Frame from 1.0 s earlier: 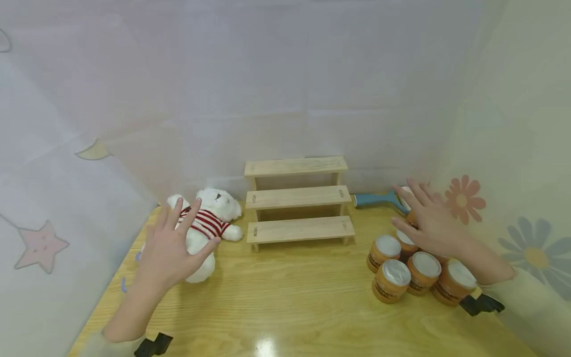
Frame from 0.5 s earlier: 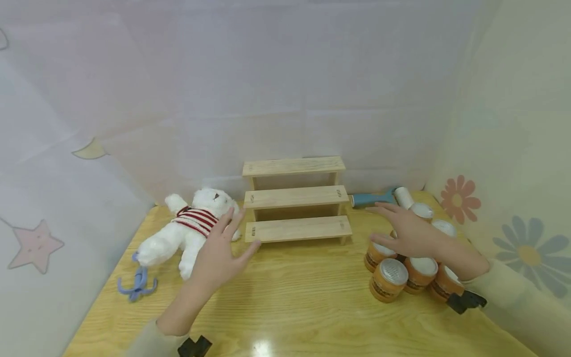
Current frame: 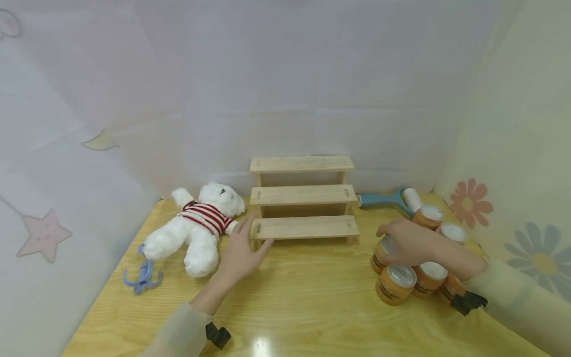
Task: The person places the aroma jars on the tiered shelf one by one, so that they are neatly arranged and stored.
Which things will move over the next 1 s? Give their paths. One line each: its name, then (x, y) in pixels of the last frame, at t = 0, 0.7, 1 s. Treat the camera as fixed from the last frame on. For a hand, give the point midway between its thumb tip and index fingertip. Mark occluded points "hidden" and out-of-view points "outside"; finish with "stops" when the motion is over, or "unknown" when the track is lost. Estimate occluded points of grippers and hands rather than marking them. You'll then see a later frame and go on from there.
orange aroma jar: (384, 255) (372, 222) (359, 192)
right hand: (369, 248) (364, 213) (348, 182)

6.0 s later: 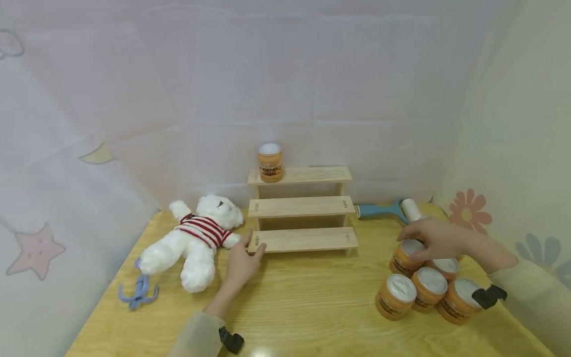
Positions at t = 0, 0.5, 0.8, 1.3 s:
orange aroma jar: (407, 258) (407, 257) (402, 246) (386, 219)
right hand: (395, 251) (396, 252) (391, 239) (376, 216)

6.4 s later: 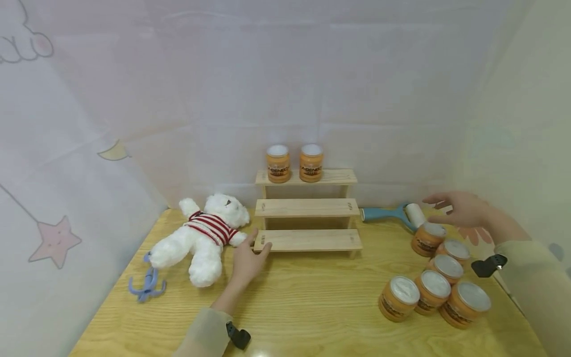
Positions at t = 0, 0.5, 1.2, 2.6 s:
orange aroma jar: (428, 239) (428, 239) (427, 238) (382, 190)
right hand: (417, 211) (419, 230) (417, 229) (373, 182)

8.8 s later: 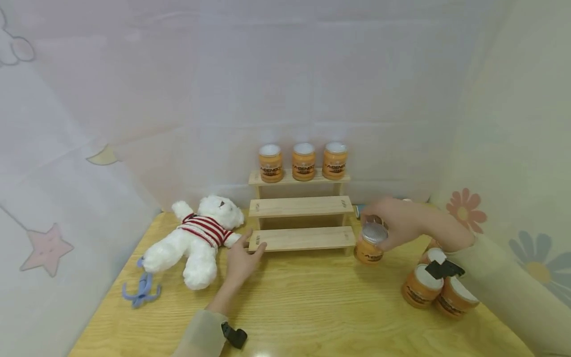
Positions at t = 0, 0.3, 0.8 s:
orange aroma jar: (371, 243) (347, 220) (314, 199)
right hand: (364, 238) (341, 214) (304, 191)

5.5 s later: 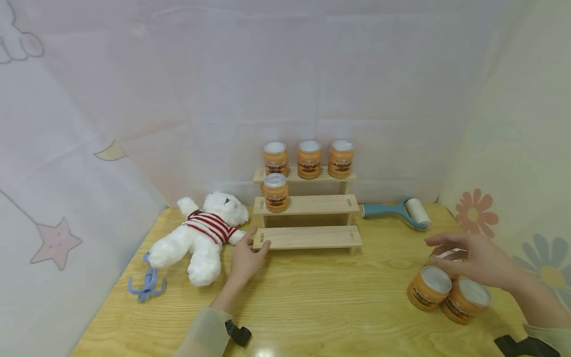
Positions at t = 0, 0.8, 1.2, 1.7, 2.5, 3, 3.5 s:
orange aroma jar: (429, 288) (428, 288) (420, 288) (413, 275) (388, 216) (359, 203) (324, 192)
right hand: (422, 253) (418, 280) (410, 281) (406, 266) (381, 208) (351, 196) (315, 187)

